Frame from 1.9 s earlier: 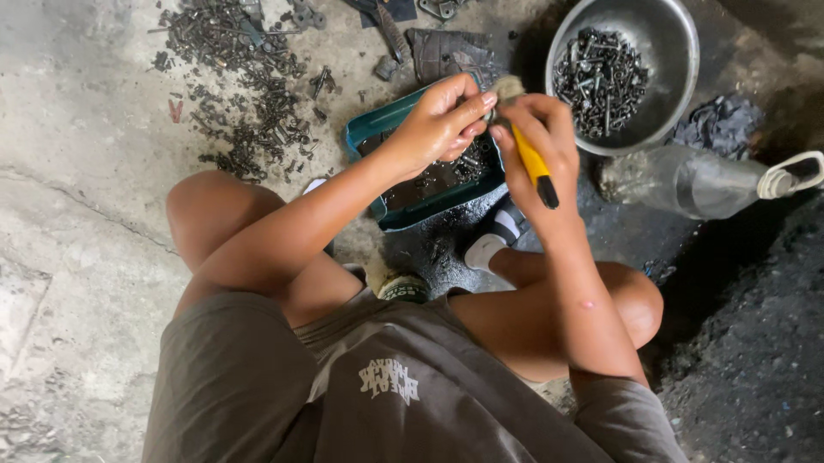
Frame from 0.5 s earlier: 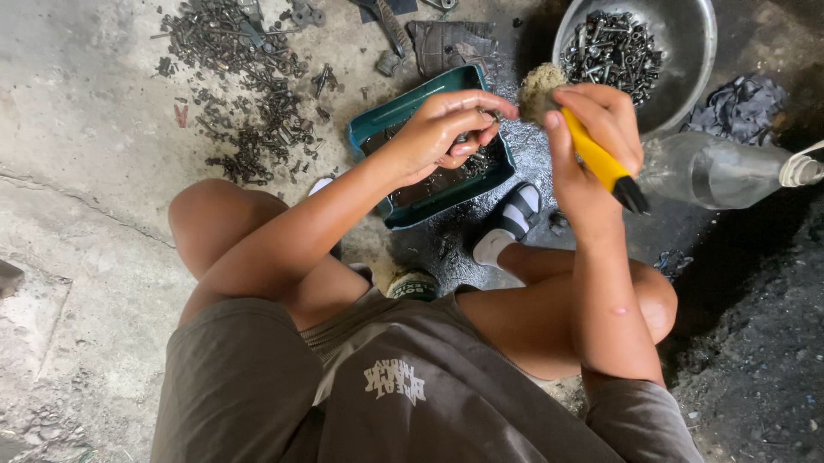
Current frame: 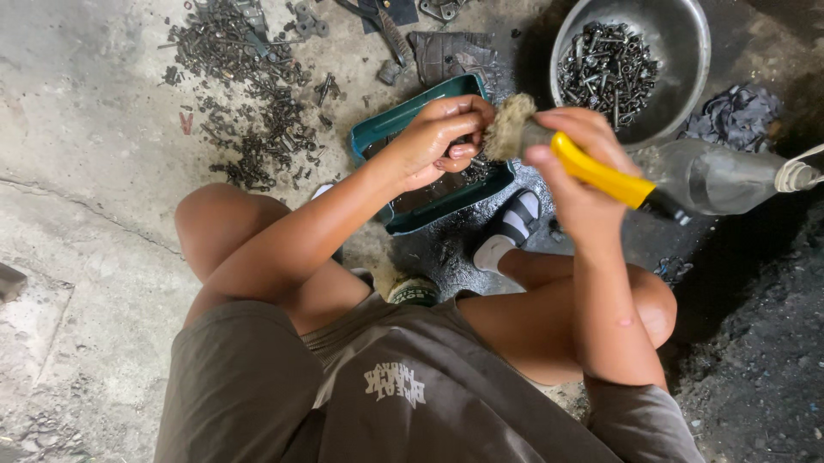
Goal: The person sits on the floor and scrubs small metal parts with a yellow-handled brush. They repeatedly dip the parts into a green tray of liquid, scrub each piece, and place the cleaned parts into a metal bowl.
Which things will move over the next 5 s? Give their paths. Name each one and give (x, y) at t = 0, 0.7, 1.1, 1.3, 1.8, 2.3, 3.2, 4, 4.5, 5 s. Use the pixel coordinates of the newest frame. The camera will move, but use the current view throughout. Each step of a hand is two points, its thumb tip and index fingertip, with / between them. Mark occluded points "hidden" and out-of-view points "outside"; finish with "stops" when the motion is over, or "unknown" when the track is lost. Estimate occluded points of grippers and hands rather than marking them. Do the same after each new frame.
yellow-handled brush: (586, 167) (594, 178) (553, 186) (565, 165) (518, 190) (501, 176) (575, 153) (534, 149) (719, 109) (472, 168)
handful of small metal parts: (474, 136) (488, 131) (479, 127) (492, 121) (474, 121) (468, 112) (478, 130) (490, 118) (442, 149) (446, 129)
left hand: (483, 119)/(489, 121) (485, 119)/(491, 122) (486, 114)/(493, 117) (487, 113)/(493, 116) (482, 115)/(482, 115) (466, 85)/(459, 102) (485, 99)/(484, 123) (479, 97)/(468, 129) (444, 118)/(457, 124) (439, 91)/(457, 102)
right hand: (535, 146)/(550, 123) (536, 144)/(560, 132) (518, 150)/(541, 144) (528, 135)/(550, 128) (497, 151)/(511, 146) (490, 139)/(503, 129) (536, 133)/(541, 123) (511, 138)/(522, 124) (687, 83)/(721, 67) (454, 163)/(460, 132)

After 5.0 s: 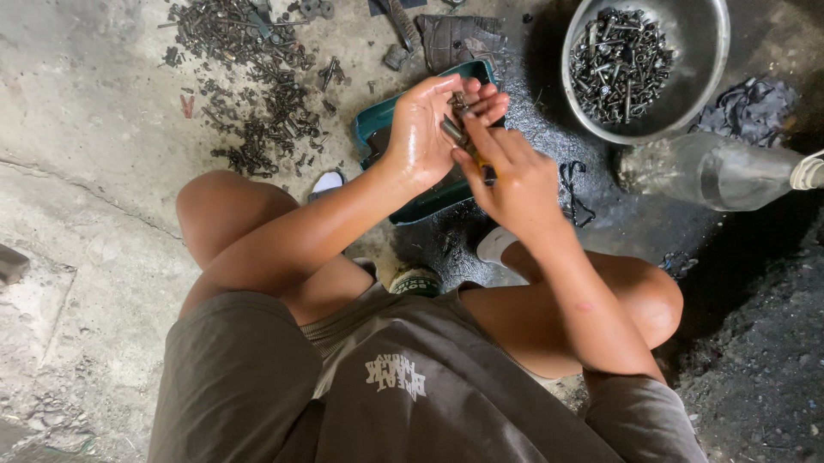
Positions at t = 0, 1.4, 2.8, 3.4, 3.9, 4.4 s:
yellow-handled brush: (482, 159) (639, 150) (546, 171) (610, 158) (605, 180) (608, 167)
handful of small metal parts: (456, 118) (502, 124) (486, 97) (489, 105) (491, 112) (481, 144)
left hand: (450, 79)/(467, 91) (492, 115)/(494, 130) (481, 89)/(481, 108) (492, 108)/(486, 130) (485, 94)/(484, 99) (491, 110)/(500, 130)
right hand: (463, 154)/(471, 122) (573, 124)/(588, 103) (519, 139)/(530, 119) (558, 133)/(575, 106) (538, 160)/(550, 134) (553, 151)/(559, 127)

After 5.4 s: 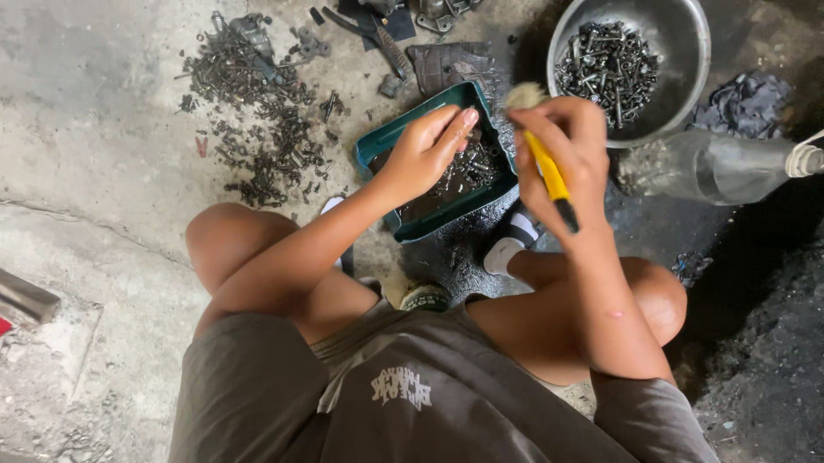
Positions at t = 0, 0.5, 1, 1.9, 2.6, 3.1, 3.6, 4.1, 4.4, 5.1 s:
yellow-handled brush: (542, 157) (619, 117) (646, 131) (508, 197) (523, 193) (522, 169) (649, 110) (641, 130) (619, 135) (569, 154)
handful of small metal parts: (471, 132) (450, 143) (451, 138) (450, 144) hidden hidden (453, 152) (458, 145) (455, 142) (471, 144)
left hand: (469, 120)/(464, 142) (464, 117)/(476, 129) (464, 102)/(480, 124) (465, 109)/(437, 146) (463, 124)/(463, 141) (481, 134)/(484, 142) (459, 116)/(475, 138) (464, 128)/(481, 126) (461, 125)/(479, 126) (467, 129)/(469, 144)
right hand: (512, 140)/(510, 115) (585, 101)/(595, 83) (600, 106)/(608, 92) (486, 171)/(491, 155) (493, 161)/(504, 147) (484, 158)/(492, 132) (607, 91)/(621, 80) (603, 107)/(619, 89) (576, 112)/(589, 98) (515, 138)/(527, 119)

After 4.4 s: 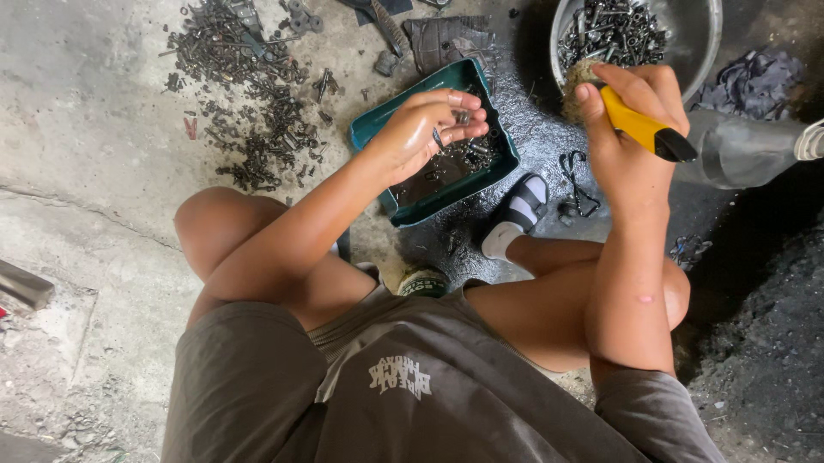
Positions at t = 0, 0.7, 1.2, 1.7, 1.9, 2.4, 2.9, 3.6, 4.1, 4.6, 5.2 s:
yellow-handled brush: (627, 118) (573, 140) (588, 165) (585, 135) (610, 137) (595, 115) (625, 129) (613, 126) (595, 110) (632, 121) (557, 138)
handful of small metal parts: (452, 125) (469, 127) (467, 116) (469, 123) (471, 121) (477, 117) (482, 108) (482, 118) (484, 133) (478, 103) (477, 103)
left hand: (459, 107)/(477, 107) (465, 111)/(467, 127) (457, 109)/(455, 124) (459, 109)/(464, 125) (463, 104)/(468, 121) (466, 113)/(463, 125) (468, 114)/(475, 123) (476, 124)/(483, 117) (470, 123)/(481, 129) (465, 103)/(475, 106) (468, 96)/(466, 110)
right hand: (582, 93)/(595, 78) (516, 121)/(529, 101) (518, 143)/(541, 123) (525, 125)/(542, 95) (546, 120)/(569, 80) (533, 112)/(553, 79) (556, 116)/(574, 82) (552, 111)/(561, 93) (546, 109)/(561, 89) (571, 97)/(582, 85) (514, 124)/(523, 95)

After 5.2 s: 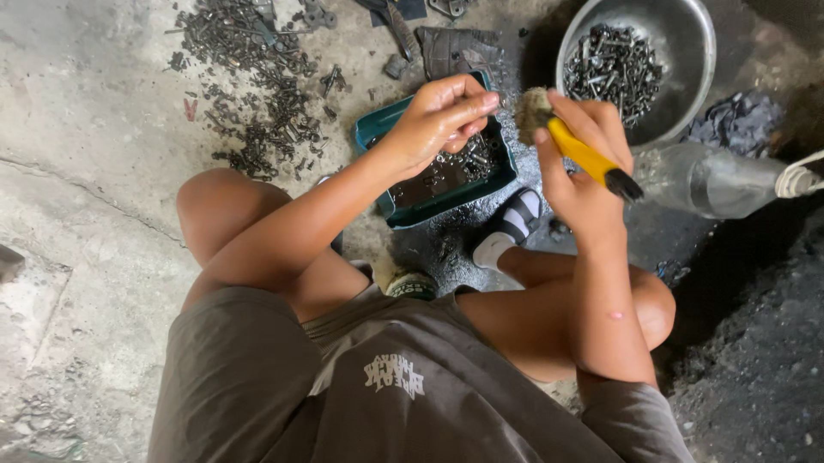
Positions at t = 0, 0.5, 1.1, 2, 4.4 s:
yellow-handled brush: (575, 149) (637, 128) (686, 121) (518, 146) (718, 164)
handful of small metal parts: (497, 109) (484, 120) (470, 132) (469, 157) hidden
left hand: (490, 102)/(486, 115) (493, 134)/(509, 139) (474, 123)/(504, 115) (498, 124)/(519, 104) (501, 86)/(497, 77)
right hand: (535, 132)/(547, 105) (600, 113)/(608, 110) (647, 101)/(654, 95) (500, 138)/(507, 117) (715, 159)/(702, 148)

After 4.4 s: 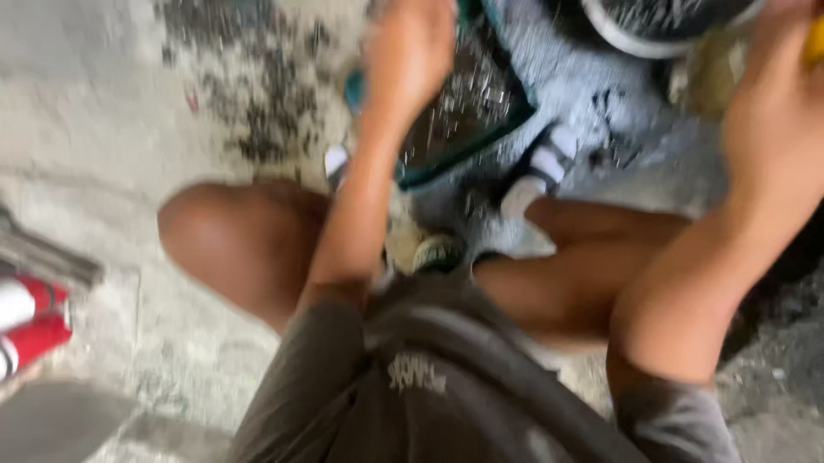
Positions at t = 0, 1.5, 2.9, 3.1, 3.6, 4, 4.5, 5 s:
yellow-handled brush: (792, 58) (731, 47) (695, 40) (697, 32) (561, 70) (539, 73) (543, 84) (568, 55)
long metal rod: hidden hidden hidden (496, 26) (480, 29) (487, 16) (475, 26) (482, 23)
left hand: (464, 11)/outside (478, 89)/(488, 73) (470, 66)/(476, 65) (456, 43)/(473, 30) (456, 33)/(484, 44) (440, 31)/(463, 44) (449, 29)/(476, 44) (447, 25)/(478, 25)
right hand: (786, 51)/(767, 37) (751, 43)/(741, 38) (651, 30)/(652, 25) (657, 4)/(648, 2) (509, 53)/(530, 18) (495, 59)/(503, 22) (499, 44)/(512, 8) (527, 31)/(538, 6)

